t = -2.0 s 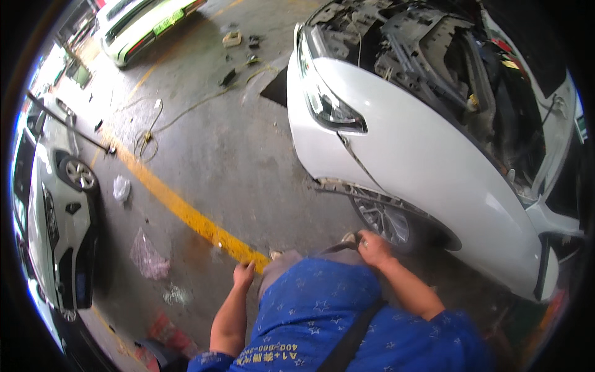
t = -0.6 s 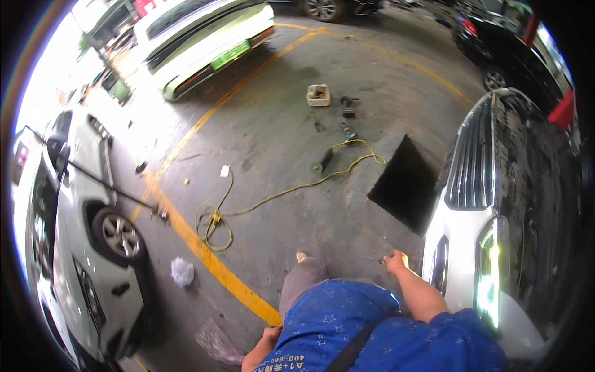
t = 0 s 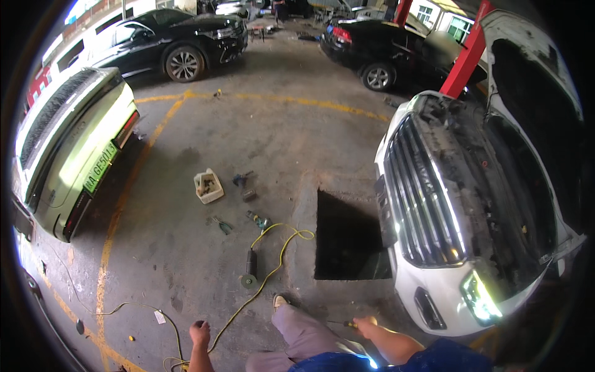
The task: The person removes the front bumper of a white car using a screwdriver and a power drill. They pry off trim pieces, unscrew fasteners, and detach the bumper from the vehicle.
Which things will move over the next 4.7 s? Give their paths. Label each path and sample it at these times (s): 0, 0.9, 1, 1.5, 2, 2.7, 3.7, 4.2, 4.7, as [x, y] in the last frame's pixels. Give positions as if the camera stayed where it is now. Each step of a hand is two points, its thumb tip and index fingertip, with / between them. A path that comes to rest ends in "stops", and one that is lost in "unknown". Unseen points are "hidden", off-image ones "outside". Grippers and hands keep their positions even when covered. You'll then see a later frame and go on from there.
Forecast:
yellow and black screwdriver: [345, 324] [289, 272] [285, 270] [267, 266] [257, 264] [250, 263] stops
angle grinder with yellow cord: [250, 267] [237, 272] [218, 281] outside [205, 362] [190, 344] stops
teal cordless drill: [259, 220] [259, 220] [259, 220] [259, 220] [259, 220] [269, 227] outside hidden hidden
left hand: [206, 320]/[207, 321] [242, 266]/[231, 264] [220, 274]/[211, 274] outside [193, 364]/[200, 364] [212, 343]/[211, 346] outside outside unknown
right hand: [352, 316]/[356, 318] [295, 282]/[297, 279] [292, 280]/[295, 277] [280, 269]/[282, 264] [271, 271]/[271, 263] [280, 230]/[280, 230] outside outside unknown

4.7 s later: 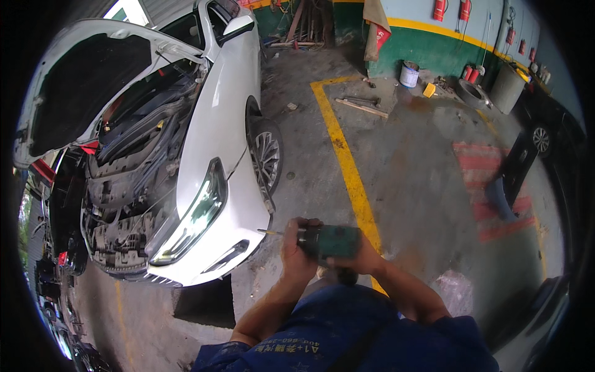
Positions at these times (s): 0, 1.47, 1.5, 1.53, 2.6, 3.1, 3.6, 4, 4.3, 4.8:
teal cordless drill: [330, 243] [290, 93] [290, 93] [290, 92] [292, 86] [294, 96] [297, 114] [298, 140] [280, 138] [278, 139]
black wheel arch trim: [254, 153] [254, 153] [254, 153] [254, 153] [254, 153] [254, 153] [254, 153] [242, 149] [245, 150] [246, 145]
left hand: [292, 224]/[308, 223] [258, 98]/[264, 102] [259, 98]/[265, 102] [261, 97]/[265, 101] [281, 88]/[279, 93] [281, 98]/[280, 101] [277, 122]/[280, 120] [262, 163]/[252, 165] [276, 171]/[269, 173] [264, 157]/[254, 160]
right hand: [327, 264]/[328, 236] [300, 125]/[289, 120] [300, 127]/[288, 121] [300, 125]/[287, 120] [294, 117]/[288, 116] [294, 122]/[285, 115] [302, 131]/[294, 125] [296, 147]/[292, 146] [278, 143]/[274, 140] [276, 144]/[273, 142]

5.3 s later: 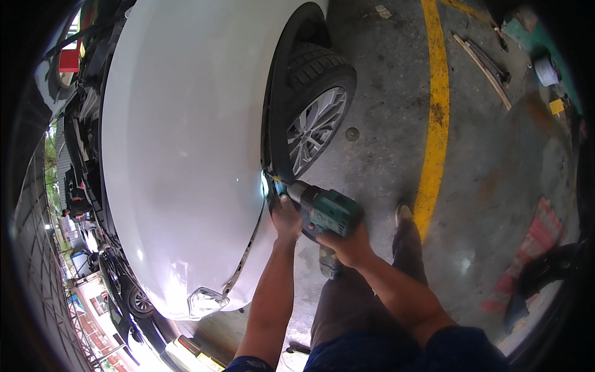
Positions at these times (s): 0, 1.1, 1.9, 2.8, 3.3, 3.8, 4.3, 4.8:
teal cordless drill: [330, 212] [328, 203] [334, 192] [341, 195] [335, 194] [366, 223] [409, 287] [419, 280]
black wheel arch trim: [276, 112] [279, 106] [283, 105] [303, 113] [312, 126] [315, 136] [273, 185] [271, 190]
left hand: [284, 196]/[289, 195] [293, 195]/[281, 192] [301, 191]/[291, 194] [282, 183]/[292, 173] [287, 166]/[292, 160] [301, 172]/[311, 168] [308, 280]/[319, 276] [314, 317]/[327, 323]
right hand: [319, 235]/[316, 218] [318, 228]/[314, 211] [325, 211]/[318, 209] [330, 219]/[327, 206] [330, 221]/[326, 203] [361, 247]/[356, 230] [413, 301]/[400, 282] [424, 298]/[409, 272]

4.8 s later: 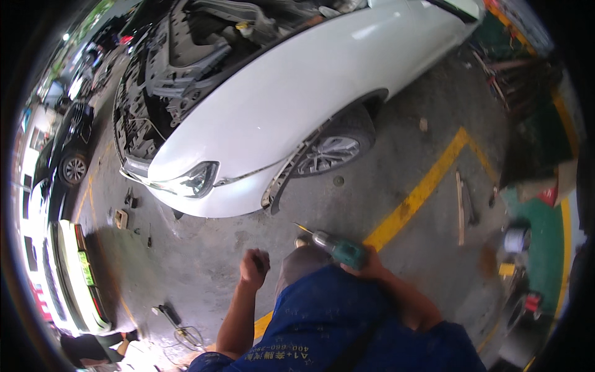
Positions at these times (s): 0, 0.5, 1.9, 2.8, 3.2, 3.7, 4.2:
teal cordless drill: [345, 253] [360, 197] [297, 176] [288, 183] [290, 182] [294, 178] [293, 178]
black wheel arch trim: [302, 152] [302, 152] [281, 164] [287, 174] stops
left hand: [253, 250]/[260, 260] [317, 275]/[314, 281] [286, 212]/[278, 210] [263, 196]/[266, 193] [266, 196]/[259, 197] stops
right hand: [342, 268]/[342, 245] [354, 210]/[352, 200] [301, 187]/[290, 177] [293, 191]/[289, 192] [294, 189]/[289, 191] [298, 183]/[291, 184] [297, 185]/[291, 186]

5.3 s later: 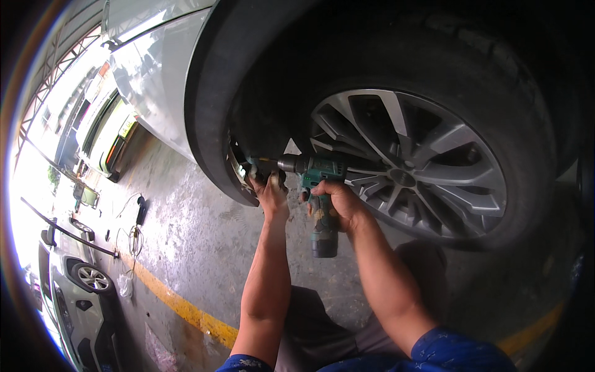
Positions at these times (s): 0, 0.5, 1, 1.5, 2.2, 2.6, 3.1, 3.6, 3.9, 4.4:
teal cordless drill: [321, 174] [329, 175] [346, 165] [345, 168] [427, 157] [425, 159] [384, 170] [316, 261] [317, 283] [317, 283]
black wheel arch trim: [209, 98] [209, 98] [209, 98] [209, 98] outside outside [148, 24] [180, 131] [307, 69] [367, 34]
white front bumper: [153, 88] [153, 88] [153, 88] [153, 88] [153, 88] [153, 88] [153, 88] [153, 88] [153, 88] [158, 103]
left hand: [275, 171]/[263, 164] [280, 174]/[267, 160] [280, 179]/[280, 169] [271, 183]/[268, 169] [199, 146]/[170, 139] [164, 227]/[137, 223] [181, 218]/[146, 208] [208, 228]/[171, 217] [234, 205]/[188, 202] [226, 221]/[193, 206]
right hand: [316, 191]/[305, 187] [322, 189]/[309, 184] [309, 188]/[301, 183] [303, 197]/[292, 189] [323, 205]/[313, 159] [328, 213]/[322, 174] [303, 195]/[309, 167] [318, 260]/[319, 259] [285, 182]/[294, 168] [275, 36]/[325, 22]

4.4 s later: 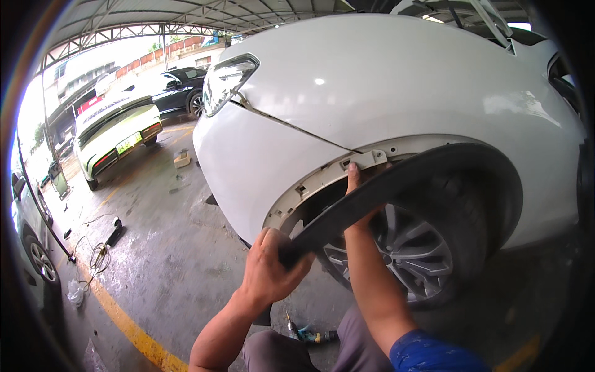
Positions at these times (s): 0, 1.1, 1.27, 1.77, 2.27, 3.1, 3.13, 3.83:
teal cordless drill: [310, 335] [310, 335] [310, 335] [310, 335] [310, 335] [298, 341] [296, 344] [205, 286]
black wheel arch trim: [395, 179] [381, 203] [381, 203] [370, 187] [319, 224] stops
white front bumper: [260, 167] [238, 164] [236, 156] [244, 201] [241, 196] [278, 202] stops
left hand: [310, 257]/[285, 245] [317, 156]/[301, 138] [339, 168]/[312, 158] [215, 185]/[201, 172] [310, 160]/[284, 144] [333, 323]/[325, 323] [334, 322]/[326, 322] unknown
right hand: [350, 164]/[374, 164] [344, 189]/[354, 178] [366, 193]/[366, 175] [369, 184]/[351, 177] [344, 219]/[343, 225] [312, 351]/[313, 337] [317, 350]/[319, 338] [267, 344]/[264, 304]

